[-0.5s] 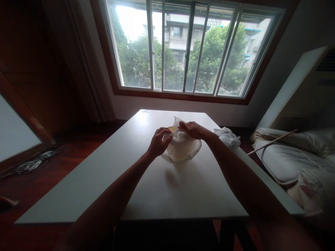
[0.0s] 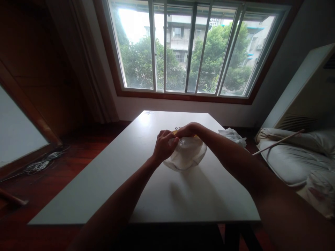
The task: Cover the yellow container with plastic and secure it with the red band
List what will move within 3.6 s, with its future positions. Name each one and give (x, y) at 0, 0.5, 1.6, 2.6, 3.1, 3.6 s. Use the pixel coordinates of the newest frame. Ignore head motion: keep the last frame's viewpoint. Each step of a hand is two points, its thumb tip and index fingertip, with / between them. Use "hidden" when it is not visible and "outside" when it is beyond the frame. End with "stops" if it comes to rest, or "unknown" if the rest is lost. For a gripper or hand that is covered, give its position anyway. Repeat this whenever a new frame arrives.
translucent white plastic bag: (185, 152) (187, 151) (188, 148) (185, 145) (188, 148) (185, 148)
left hand: (177, 138)/(177, 140) (184, 136)/(182, 137) (181, 133)/(178, 133) (178, 164)/(172, 138) (186, 157)/(166, 133) unknown
right hand: (173, 139)/(179, 140) (194, 140)/(190, 138) (196, 136)/(197, 134) (196, 162)/(192, 147) (196, 152)/(193, 142) (195, 154)/(193, 147)

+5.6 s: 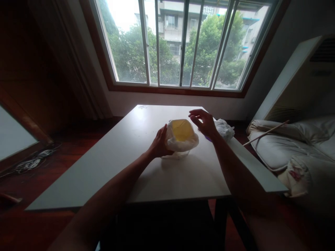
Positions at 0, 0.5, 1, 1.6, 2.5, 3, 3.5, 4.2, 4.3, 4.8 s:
translucent white plastic bag: (181, 140) (175, 142) (170, 143) stops
yellow container: (181, 137) (175, 139) (170, 140) stops
red band: (205, 129) (205, 129) (205, 128) (197, 131) (173, 119) (172, 124) (172, 125) (171, 119) (172, 120) (171, 122)
right hand: (189, 123)/(187, 115) (189, 129)/(187, 124) (201, 135)/(202, 131) (198, 135)/(197, 133) (181, 128)/(175, 125) (182, 129)/(180, 122) (182, 129)/(182, 124) (186, 129)/(184, 120) (187, 128)/(185, 118) (181, 130)/(182, 125)

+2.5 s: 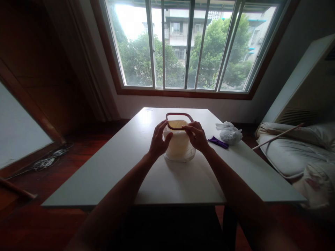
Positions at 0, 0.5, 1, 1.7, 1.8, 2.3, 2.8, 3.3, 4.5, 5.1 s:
red band: (180, 121) (178, 126) (178, 126) (178, 121) (179, 122) (178, 123) (178, 125) (178, 126) (177, 126) (177, 129)
left hand: (172, 134)/(169, 122) (171, 134)/(171, 129) (172, 134)/(169, 128) (166, 131)/(168, 130) (165, 130)/(167, 129) (170, 133)/(165, 121) (170, 133)/(166, 124) (170, 133)/(160, 122) (172, 134)/(174, 129) (170, 134)/(170, 130)
right hand: (187, 130)/(182, 127) (188, 131)/(187, 124) (188, 131)/(189, 126) (193, 130)/(191, 122) (194, 130)/(192, 120) (188, 132)/(188, 127) (188, 133)/(187, 129) (191, 130)/(188, 122) (187, 133)/(188, 125) (191, 132)/(188, 131)

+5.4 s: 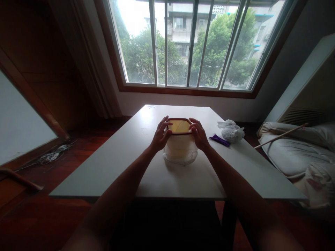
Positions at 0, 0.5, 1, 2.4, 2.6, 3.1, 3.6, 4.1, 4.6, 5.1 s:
translucent white plastic bag: (181, 147) (181, 147) (181, 147) (181, 141) (181, 141) (176, 138) (180, 138) (180, 137) (180, 136) (180, 134)
yellow container: (180, 142) (180, 142) (180, 142) (181, 138) (181, 138) (177, 135) (181, 135) stops
right hand: (194, 128)/(189, 130) (192, 129)/(187, 127) (193, 129)/(187, 128) (183, 146)/(182, 138) (187, 145)/(185, 131) (189, 135)/(192, 124) (196, 130)/(193, 129) (193, 134)/(193, 126) (187, 141)/(189, 126) (185, 141)/(192, 122)

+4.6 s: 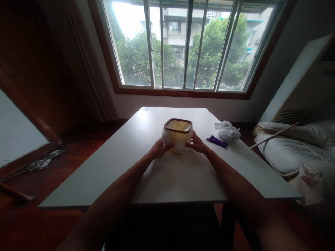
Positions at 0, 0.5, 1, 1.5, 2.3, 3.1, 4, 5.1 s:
translucent white plastic bag: (177, 138) (177, 136) (177, 135) (177, 136) (203, 123) (207, 121) (207, 121) (174, 129)
yellow container: (178, 137) (178, 135) (179, 134) (178, 135) (206, 123) (208, 120) (208, 120) (176, 129)
red band: (178, 125) (180, 125) (179, 124) (179, 124) (207, 113) (209, 111) (209, 111) (177, 129)
left hand: (173, 145)/(171, 141) (171, 140)/(167, 135) (169, 141)/(167, 137) (168, 142)/(164, 136) (172, 152)/(173, 146) (168, 143)/(166, 137) (169, 143)/(167, 138) (172, 143)/(162, 122)
right hand: (184, 144)/(186, 129) (182, 144)/(189, 124) (180, 143)/(191, 124) (188, 136)/(192, 121) (202, 116)/(204, 114) (183, 141)/(187, 135) (182, 142)/(186, 136) (181, 140)/(186, 141)

